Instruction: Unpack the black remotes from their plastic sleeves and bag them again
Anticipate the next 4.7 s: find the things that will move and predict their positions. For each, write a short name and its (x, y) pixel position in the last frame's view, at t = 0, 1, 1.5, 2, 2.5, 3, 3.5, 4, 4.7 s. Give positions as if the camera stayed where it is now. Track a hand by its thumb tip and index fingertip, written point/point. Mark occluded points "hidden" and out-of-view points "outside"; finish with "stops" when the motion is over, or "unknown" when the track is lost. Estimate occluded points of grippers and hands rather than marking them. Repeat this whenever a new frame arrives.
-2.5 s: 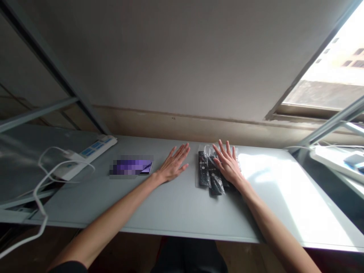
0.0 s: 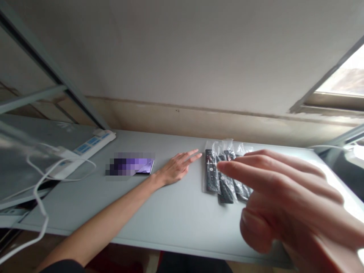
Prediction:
black remote control: (211, 171) (211, 171) (211, 171) (211, 171) (211, 171) (211, 173) (198, 172) (200, 167) (205, 158)
clear plastic sleeve: (211, 167) (211, 167) (211, 167) (211, 167) (211, 167) (211, 168) (196, 168) (198, 166) (203, 157)
left hand: (187, 166)/(201, 156) (186, 166)/(200, 155) (186, 166)/(201, 155) (185, 167)/(201, 155) (186, 169)/(203, 159) (188, 169)/(203, 157) (190, 169)/(203, 156) (187, 163)/(196, 158) (196, 165)/(193, 160)
right hand: (233, 205)/(213, 174) (231, 207)/(213, 172) (275, 227)/(222, 177) (244, 222)/(227, 208) (212, 172)/(212, 171) (207, 184)/(202, 178) (209, 195)/(190, 190) (217, 178)/(201, 173) (229, 165)/(224, 162)

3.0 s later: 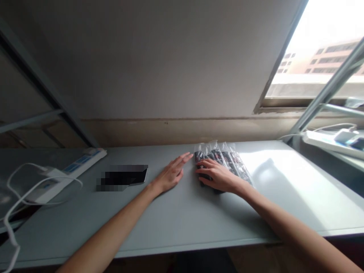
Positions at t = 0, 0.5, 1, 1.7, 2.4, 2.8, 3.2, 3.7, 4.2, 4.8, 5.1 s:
black remote control: (202, 168) (191, 172) (191, 168) (193, 161) (197, 154) (185, 146) (186, 148) (185, 158) (182, 161) (179, 162) (174, 163)
clear plastic sleeve: (201, 165) (189, 169) (189, 167) (192, 158) (197, 148) (186, 140) (188, 142) (190, 141) (189, 143) (197, 131) (198, 130)
left hand: (181, 169)/(193, 154) (183, 169)/(193, 153) (180, 164)/(187, 158) (187, 164)/(184, 160) (184, 157)/(182, 156) (175, 149)/(176, 149) (181, 157)/(184, 155) (183, 159)/(185, 154) (183, 161)/(182, 157) (181, 158)/(180, 155) (183, 159)/(175, 152)
right hand: (200, 178)/(195, 174) (203, 188)/(184, 185) (206, 168)/(192, 165) (213, 152)/(210, 154) (208, 130)/(212, 138) (193, 124)/(202, 130) (194, 125)/(200, 127) (195, 120)/(201, 122) (198, 128)/(195, 114) (211, 115)/(215, 108) (212, 116)/(220, 113)

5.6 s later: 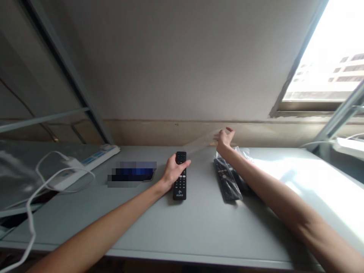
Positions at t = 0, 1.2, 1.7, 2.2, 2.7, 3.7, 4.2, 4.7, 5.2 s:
black remote control: (180, 176) (174, 192) (175, 184) stops
black remote control: (227, 180) (227, 180) (227, 180) (227, 180) (237, 172) (209, 172) (208, 169) (208, 155) (200, 138)
clear plastic sleeve: hidden (203, 149) (205, 160) stops
clear plastic sleeve: (226, 177) (226, 177) (226, 177) (226, 177) (235, 163) (203, 165) (201, 165) (203, 157) (200, 139)
left hand: (192, 161)/(185, 159) (191, 173)/(196, 160) (188, 170)/(194, 163) (183, 166)/(190, 162) (187, 168)/(197, 163) (203, 169)/(202, 161) (186, 149)/(185, 157) (186, 151)/(181, 152) (189, 156)/(187, 151)

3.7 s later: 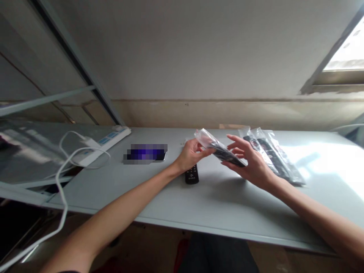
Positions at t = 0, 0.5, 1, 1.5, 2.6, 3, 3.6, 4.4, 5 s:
black remote control: (226, 155) (223, 151) (223, 137) (218, 118) (199, 146) (203, 159) (203, 167) (203, 168) (203, 171)
clear plastic sleeve: (218, 148) (216, 147) (217, 139) (217, 119) (235, 130) (234, 133) (225, 136) (223, 133) (207, 141)
left hand: (217, 152)/(215, 144) (199, 131)/(197, 139) (197, 133)/(191, 134) (201, 138)/(198, 133) (208, 141)/(204, 138) (209, 153)/(214, 141) (208, 158)/(219, 156) (214, 162)/(217, 150) (215, 162)/(214, 152)
right hand: (225, 163)/(227, 138) (226, 159)/(232, 161) (246, 134)/(241, 141) (236, 94)/(239, 104) (255, 133)/(260, 132) (250, 135)/(256, 132) (245, 133)/(249, 127) (239, 138)/(233, 134) (225, 152)/(216, 144)

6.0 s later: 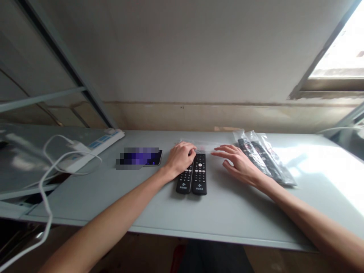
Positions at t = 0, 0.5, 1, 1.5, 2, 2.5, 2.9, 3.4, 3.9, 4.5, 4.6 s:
black remote control: (252, 157) (252, 157) (252, 157) (252, 157) (252, 157) (252, 157) (252, 157) (252, 157) (254, 158) (244, 137) (225, 146)
clear plastic sleeve: hidden hidden (207, 148) hidden hidden hidden hidden hidden (213, 143) stops
clear plastic sleeve: (205, 147) (204, 146) (207, 146) (205, 144) (205, 142) (212, 143) stops
clear plastic sleeve: (250, 153) (250, 153) (250, 153) (250, 153) (250, 153) (250, 153) (250, 153) (250, 153) (250, 153) (240, 127) (217, 136)
left hand: (193, 150)/(197, 151) (189, 149)/(194, 147) (186, 144)/(191, 141) (187, 145)/(192, 146) (183, 146)/(190, 141) (185, 147)/(189, 138) (185, 147)/(190, 144) (189, 147)/(188, 150) (190, 145)/(190, 149) (200, 143)/(201, 144) (205, 144)/(206, 150)
right hand: (225, 161)/(211, 154) (220, 160)/(212, 152) (225, 154)/(220, 154) (221, 155)/(217, 155) (223, 156)/(216, 146) (217, 159)/(212, 149) (220, 154)/(215, 152) (218, 158)/(214, 150) (247, 145)/(245, 146) (237, 144)/(240, 138) (224, 155)/(226, 149)

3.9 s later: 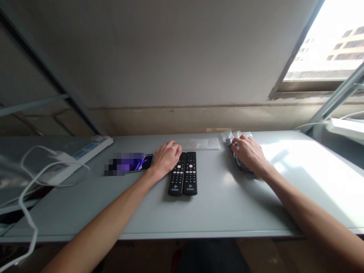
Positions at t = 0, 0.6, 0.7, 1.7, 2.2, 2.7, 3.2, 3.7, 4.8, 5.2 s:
black remote control: (240, 156) (228, 137) (212, 147) (196, 144) (196, 134) (191, 141) (195, 150) (205, 164) (203, 172) (202, 173)
clear plastic sleeve: (237, 152) (225, 128) (204, 138) (191, 143) (199, 132) (242, 110) (211, 130) (212, 134) (199, 140) (196, 142)
left hand: (180, 148)/(181, 151) (189, 145)/(190, 146) (193, 146)/(195, 151) (178, 134)/(182, 141) (179, 135)/(177, 141) (182, 139)/(182, 144) (198, 157)/(193, 133) (206, 164)/(210, 158) (205, 176)/(212, 169) (201, 167)/(210, 163)
right hand: (233, 144)/(232, 146) (224, 144)/(226, 138) (212, 155)/(213, 150) (218, 145)/(223, 159) (222, 119)/(222, 128) (275, 89)/(271, 94) (233, 130)/(231, 131) (228, 133)/(224, 133) (223, 136)/(223, 139) (217, 138)/(219, 138)

